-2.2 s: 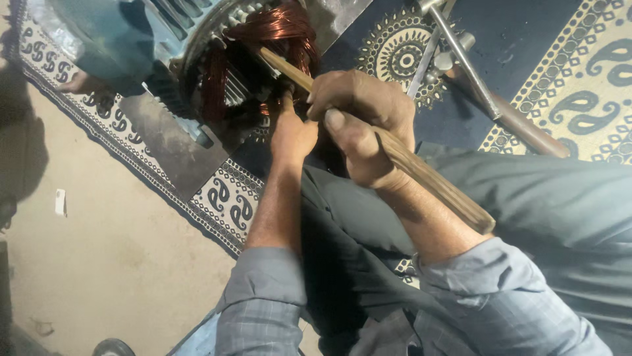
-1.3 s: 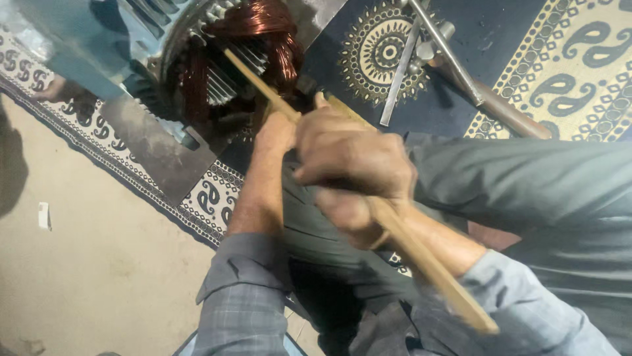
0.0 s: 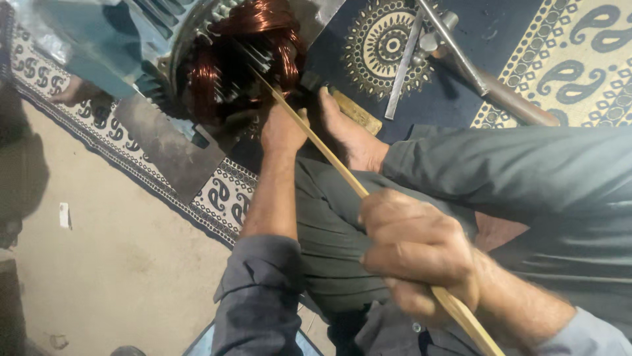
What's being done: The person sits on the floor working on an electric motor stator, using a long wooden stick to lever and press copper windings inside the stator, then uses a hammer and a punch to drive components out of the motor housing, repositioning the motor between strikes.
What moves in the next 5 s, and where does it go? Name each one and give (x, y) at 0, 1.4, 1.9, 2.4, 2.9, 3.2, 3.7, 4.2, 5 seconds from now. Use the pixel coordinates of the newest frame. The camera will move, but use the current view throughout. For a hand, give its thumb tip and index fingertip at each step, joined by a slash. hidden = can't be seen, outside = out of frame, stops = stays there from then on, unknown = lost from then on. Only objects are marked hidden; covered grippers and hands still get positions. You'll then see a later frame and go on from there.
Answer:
long wooden stick: (367, 200) (365, 125) (368, 130) (394, 154) (371, 112) (398, 158) (364, 122) (355, 137) (357, 137)
copper wire coil: (281, 47) (299, 33) stops
left hand: (306, 112)/(281, 94) (319, 93)/(293, 71) (318, 89)/(300, 70) (317, 90)/(305, 84) (322, 87)/(298, 68) (317, 92)/(308, 87) (314, 88)/(290, 67) (320, 96)/(310, 88) (317, 106)/(301, 84)
right hand: (394, 275)/(375, 261) (422, 179)/(409, 162) (463, 212)/(445, 190) (467, 246)/(480, 217) (465, 157)/(444, 149) (466, 216)/(476, 212) (435, 180)/(422, 166) (451, 209)/(424, 191) (432, 205)/(407, 185)

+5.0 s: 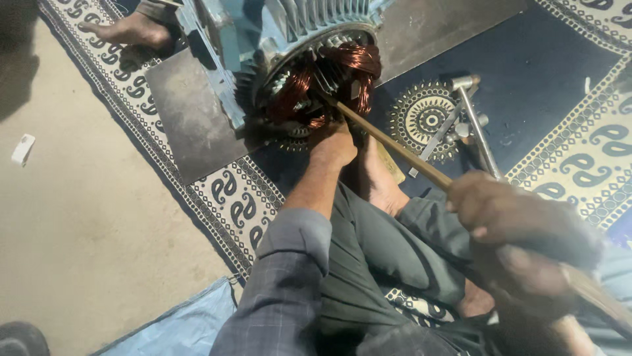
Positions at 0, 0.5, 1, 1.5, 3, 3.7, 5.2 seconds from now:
long wooden stick: (450, 186) (449, 194) (446, 224) (437, 199) (521, 123) (483, 88) (483, 88)
left hand: (349, 145)/(340, 122) (349, 140)/(339, 109) (345, 145)/(336, 117) (346, 145)/(334, 105) (340, 141)/(335, 112) (344, 147)/(339, 124) (353, 125)/(351, 118)
right hand: (500, 255)/(473, 235) (460, 247)/(438, 229) (519, 328)/(500, 308) (502, 299)/(478, 272) (415, 152)/(422, 131) (386, 129)/(390, 126) (371, 132)/(379, 126)

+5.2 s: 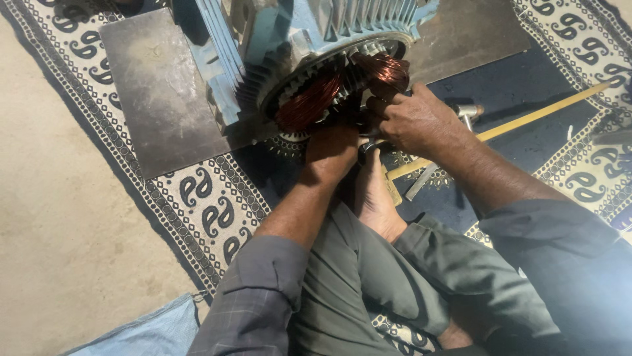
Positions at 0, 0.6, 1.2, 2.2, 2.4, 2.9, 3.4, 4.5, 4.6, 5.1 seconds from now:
copper wire coil: (380, 87) (382, 88) (382, 89) (371, 98) (371, 95) (379, 87) (384, 90) (376, 92) stops
left hand: (353, 137)/(351, 129) (363, 139)/(361, 121) (367, 131)/(366, 123) (277, 134)/(292, 128) (330, 123)/(329, 116) (366, 141)/(356, 99) (370, 129)/(373, 121) (370, 128)/(373, 124) (367, 124)/(370, 118) (363, 136)/(352, 112)
right hand: (379, 152)/(387, 146) (396, 141)/(384, 123) (411, 106)/(417, 106) (381, 48)/(395, 21) (391, 17)/(402, 9) (363, 102)/(427, 51) (376, 93)/(407, 73) (373, 95)/(403, 63) (384, 98)/(403, 68) (388, 134)/(383, 126)

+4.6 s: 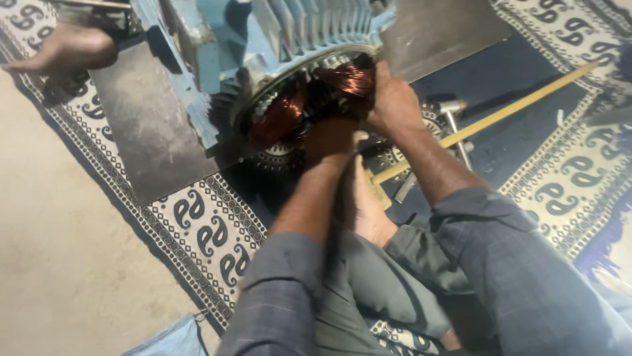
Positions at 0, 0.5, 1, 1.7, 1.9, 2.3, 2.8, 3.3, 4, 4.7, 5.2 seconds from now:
copper wire coil: (353, 91) (351, 94) (357, 101) (354, 102) (355, 105) (350, 101) stops
left hand: (351, 128)/(354, 122) (348, 141)/(335, 119) (341, 134)/(341, 131) (341, 134)/(336, 118) (340, 143)/(333, 138) (334, 137)/(336, 119) (331, 132)/(331, 130) (334, 127)/(335, 122) (323, 142)/(323, 141) (317, 138)/(320, 127) (324, 131)/(322, 132)
right hand: (365, 102)/(380, 70) (370, 137)/(365, 130) (369, 134)/(364, 128) (364, 134)/(356, 130) (358, 132)/(356, 129) (370, 158)/(367, 138) (373, 138)/(375, 131) (361, 148)/(367, 137) (344, 129)/(361, 131) (342, 133)/(350, 136) (340, 132)/(356, 137)

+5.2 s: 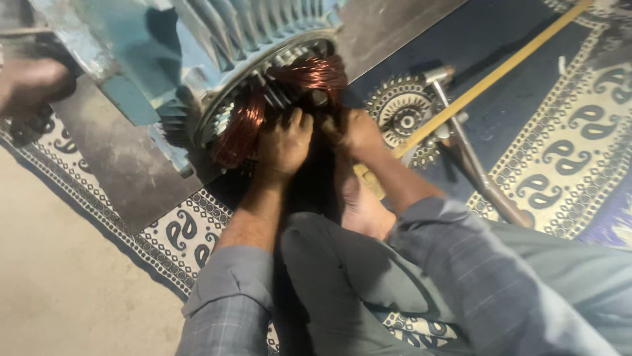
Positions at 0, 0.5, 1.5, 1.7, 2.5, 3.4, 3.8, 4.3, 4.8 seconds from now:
copper wire coil: (326, 91) (324, 93) (330, 74) (336, 73) (356, 78) (337, 65) (339, 72) (346, 81) (336, 78)
left hand: (303, 125)/(301, 126) (300, 130)/(300, 127) (326, 110)/(335, 113) (324, 110)/(328, 115) (345, 111)/(342, 109) (309, 101)/(326, 96) (317, 105)/(328, 102) (326, 112)/(328, 119) (328, 103)/(327, 112)
right hand: (321, 122)/(339, 123) (320, 123)/(335, 129) (353, 167)/(367, 159) (353, 135)/(379, 111) (338, 101)/(331, 64) (366, 214)/(369, 193) (356, 137)/(370, 132) (332, 111)/(342, 109) (329, 113)/(332, 108)

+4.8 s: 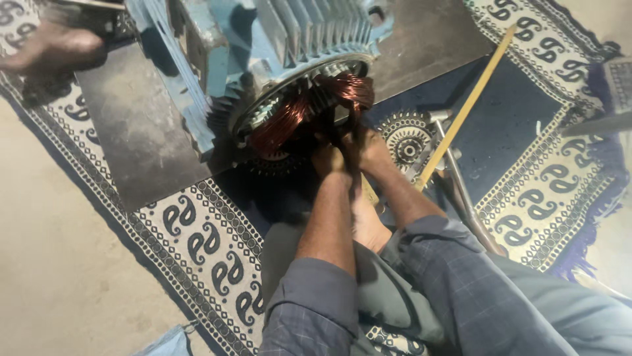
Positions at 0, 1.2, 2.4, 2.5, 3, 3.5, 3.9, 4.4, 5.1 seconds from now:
left hand: (339, 125)/(335, 133) (332, 121)/(344, 127) (313, 129)/(320, 134) (311, 118)/(310, 121) (350, 86)/(356, 113) (304, 130)/(304, 125) (365, 160)/(357, 159) (278, 224)/(277, 215) (245, 242)/(240, 234)
right hand: (342, 133)/(343, 130) (388, 123)/(363, 84) (374, 125)/(373, 98) (371, 126)/(370, 97) (371, 111)/(372, 102) (365, 205)/(368, 196) (369, 201)/(370, 194) (293, 280)/(288, 268) (290, 200)/(274, 184)

